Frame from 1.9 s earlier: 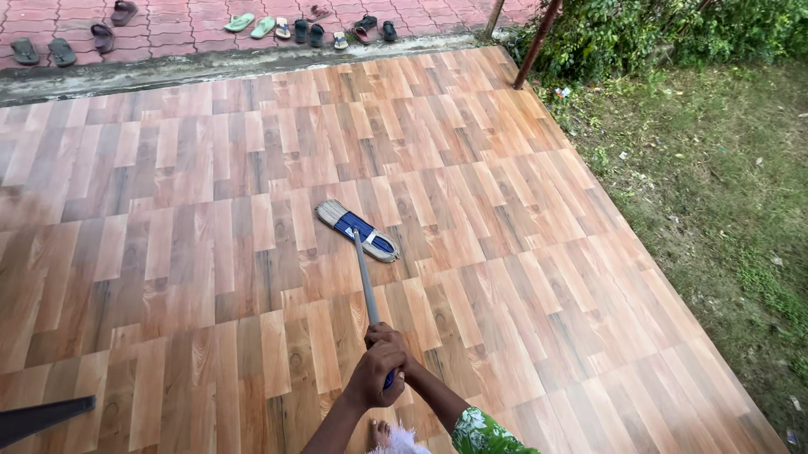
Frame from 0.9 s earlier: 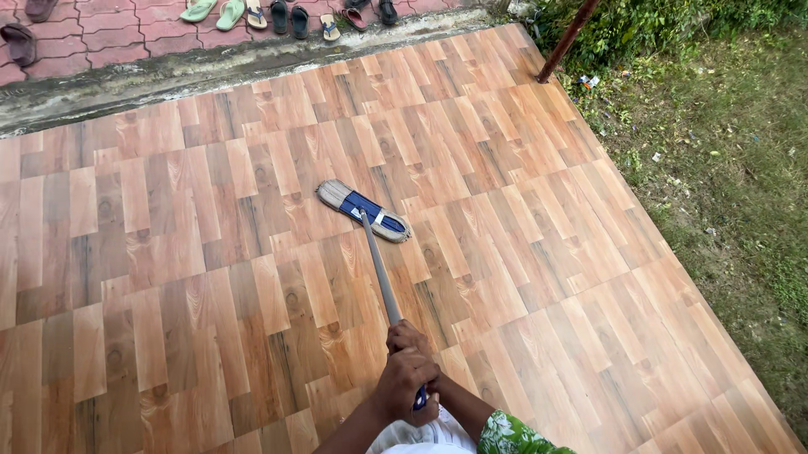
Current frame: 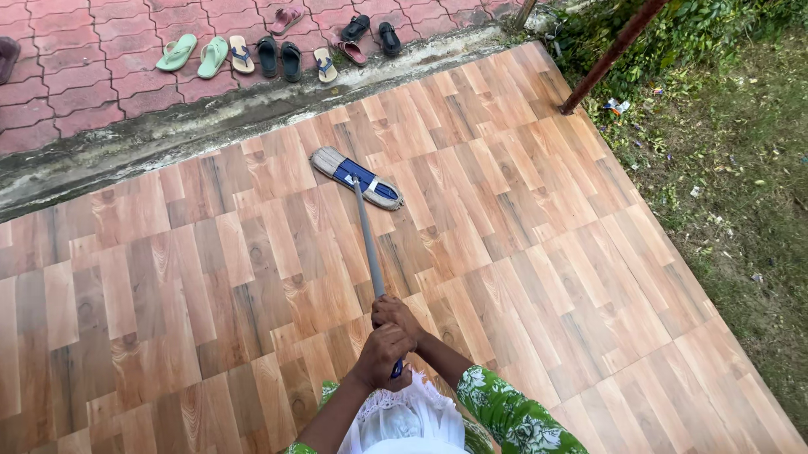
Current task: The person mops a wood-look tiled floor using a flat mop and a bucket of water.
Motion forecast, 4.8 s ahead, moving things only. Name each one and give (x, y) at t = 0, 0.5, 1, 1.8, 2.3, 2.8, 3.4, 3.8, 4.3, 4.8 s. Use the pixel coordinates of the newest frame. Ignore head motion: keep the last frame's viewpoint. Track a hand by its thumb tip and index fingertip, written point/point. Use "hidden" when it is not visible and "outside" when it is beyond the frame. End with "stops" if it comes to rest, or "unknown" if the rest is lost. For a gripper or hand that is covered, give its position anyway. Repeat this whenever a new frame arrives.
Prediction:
blue and grey flat mop: (356, 183) (401, 192) (464, 197) (525, 175) (520, 150) (532, 145) (517, 119) (527, 105) (530, 118) (536, 110)
left hand: (404, 372)/(409, 352) (435, 375)/(428, 339) (476, 397)/(474, 357) (415, 318)/(434, 301) (402, 244)/(417, 242) (391, 242)/(412, 235) (398, 192)/(411, 191) (415, 179)/(425, 178) (424, 172)/(435, 172) (426, 171)/(437, 171)
right hand: (375, 329)/(381, 325) (413, 351)/(405, 330) (446, 357)/(445, 343) (420, 294)/(425, 290) (416, 236)/(420, 236) (410, 233)/(411, 233) (413, 194)/(415, 196) (429, 182)/(432, 186) (435, 188)/(437, 190) (436, 177)/(438, 181)

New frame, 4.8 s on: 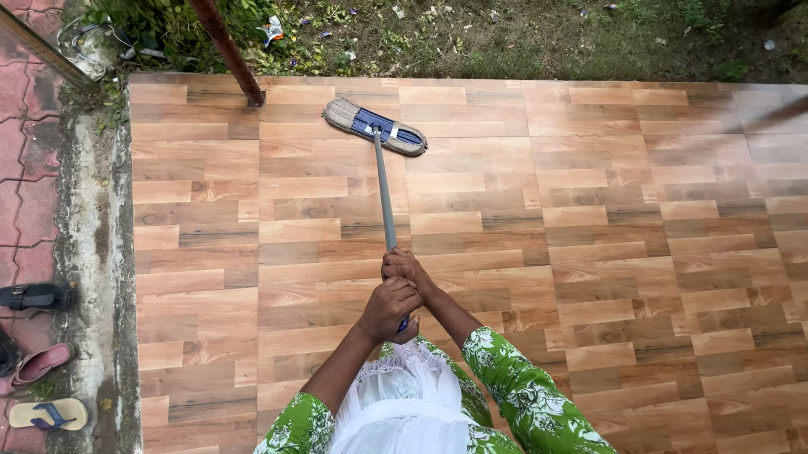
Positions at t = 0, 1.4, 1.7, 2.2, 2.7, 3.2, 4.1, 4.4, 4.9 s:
blue and grey flat mop: (376, 131) (395, 138) (390, 161) (376, 144) (339, 152) (345, 148) (388, 174) (404, 185) (416, 193)
left hand: (415, 321)/(419, 305) (413, 320)/(408, 311) (411, 347)/(407, 342) (425, 350)/(419, 342) (449, 343)/(441, 337) (446, 321)/(438, 318) (434, 358)/(428, 348) (450, 398)/(444, 387) (440, 376)/(437, 355)
right hand: (384, 281)/(390, 280) (381, 282)/(386, 277) (372, 296)/(383, 293) (382, 303)/(393, 302) (386, 301)/(399, 298) (392, 297)/(398, 287) (393, 310)/(399, 307) (404, 337)/(408, 334) (409, 332)/(412, 330)

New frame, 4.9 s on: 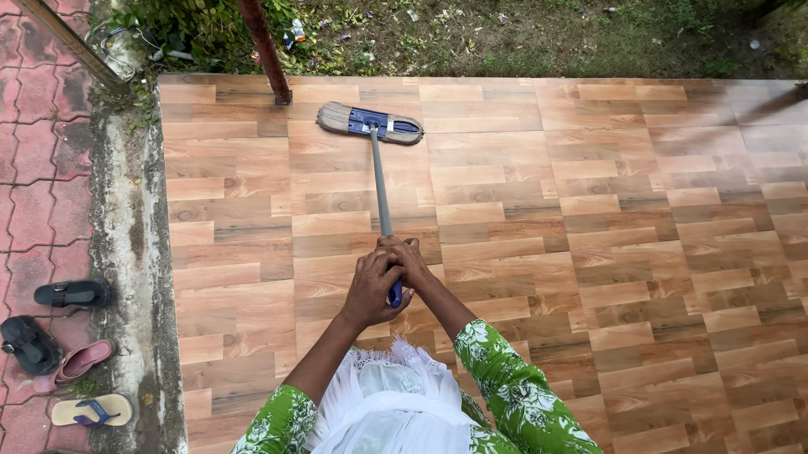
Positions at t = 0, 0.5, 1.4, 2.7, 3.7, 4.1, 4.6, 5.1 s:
blue and grey flat mop: (372, 127) (352, 153) (381, 127) (489, 227) (503, 261) (518, 274) (534, 262) (494, 241)
left hand: (409, 296)/(404, 278) (399, 355)/(389, 347) (400, 341)/(394, 312) (403, 409)/(416, 370) (360, 410)/(358, 402) (357, 391)/(362, 386) (372, 370)/(378, 365) (337, 372)/(345, 346)
right hand: (381, 268)/(384, 266) (351, 307)/(355, 305) (375, 295)/(377, 299) (388, 342)/(394, 342) (367, 349)/(372, 354) (371, 341)/(375, 344) (392, 329)/(392, 332) (366, 310)/(371, 315)

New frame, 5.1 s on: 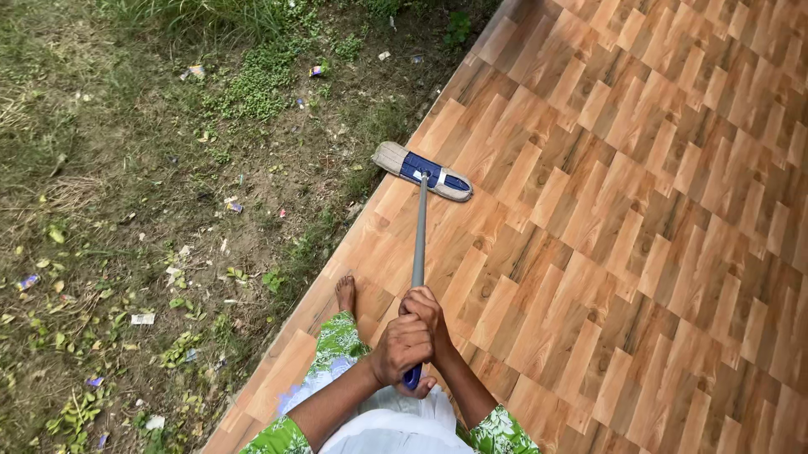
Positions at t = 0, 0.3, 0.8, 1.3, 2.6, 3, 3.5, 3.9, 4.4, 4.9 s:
blue and grey flat mop: (424, 177) (404, 166) (404, 144) (397, 148) (388, 198) (422, 210) (463, 190) (481, 185) (509, 136) (502, 137)
left hand: (434, 380)/(419, 360) (408, 345)/(397, 332) (382, 318)/(377, 311) (368, 355)/(372, 342) (399, 396)/(396, 379) (386, 448)/(383, 425) (394, 360)/(399, 355) (410, 366)/(409, 352) (453, 285)/(459, 270) (432, 305)/(428, 291)
right hand: (402, 316)/(409, 314) (380, 292)/(391, 291) (373, 274)/(382, 274) (367, 292)/(372, 291) (382, 329)/(390, 331) (389, 352)/(395, 359) (395, 318)/(405, 317) (408, 306)/(415, 306) (446, 237)/(454, 238) (425, 256)/(430, 260)

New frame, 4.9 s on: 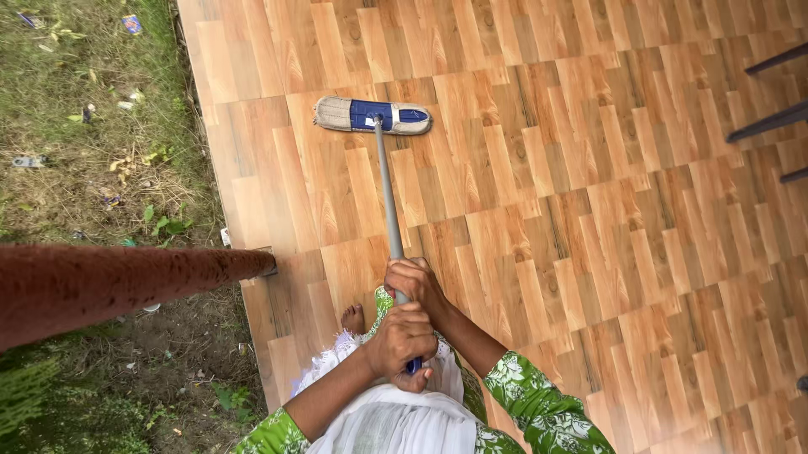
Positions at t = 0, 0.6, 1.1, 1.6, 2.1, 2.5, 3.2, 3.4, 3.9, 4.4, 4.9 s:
blue and grey flat mop: (376, 120) (404, 87) (399, 136) (401, 160) (410, 116) (409, 153) (352, 32) outside outside outside outside
left hand: (430, 370)/(418, 355) (424, 311)/(422, 299) (403, 381)/(389, 364) (409, 362)/(403, 336) (442, 375)/(440, 344) (437, 336)/(430, 296) (354, 153)/(377, 169) (392, 143)/(388, 157) (412, 78)/(407, 88) (404, 52)/(395, 66) outside/(396, 2)
right hand: (388, 289)/(396, 289) (405, 251)/(408, 253) (373, 305)/(384, 298) (379, 298)/(384, 289) (397, 291)/(399, 278) (392, 321)/(396, 310) (307, 229)/(335, 226) (317, 206)/(347, 205) (362, 100)/(369, 102) (359, 39)/(371, 57) outside

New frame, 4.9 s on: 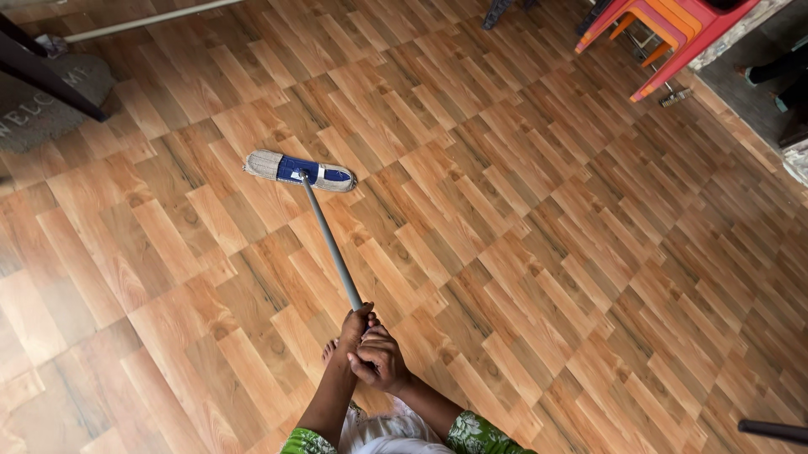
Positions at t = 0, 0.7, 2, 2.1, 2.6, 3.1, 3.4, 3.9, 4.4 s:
blue and grey flat mop: (304, 175) (303, 97) outside outside outside outside outside (337, 25) (344, 23)
left hand: (371, 303)/(368, 315) (361, 212)/(357, 221) (329, 65)/(325, 72) (327, 59)/(324, 67) (322, 74)/(328, 73) (327, 72)/(325, 55) (365, 62)/(348, 62) (406, 103)/(392, 106) (419, 97)/(406, 99)
right hand: (350, 358)/(369, 365) (341, 224)/(361, 231) (314, 70)/(332, 74) (315, 71)/(332, 73) (325, 39)/(334, 36) (341, 61)/(348, 58) (362, 64)/(372, 58) (422, 98)/(432, 91) (445, 89)/(450, 84)

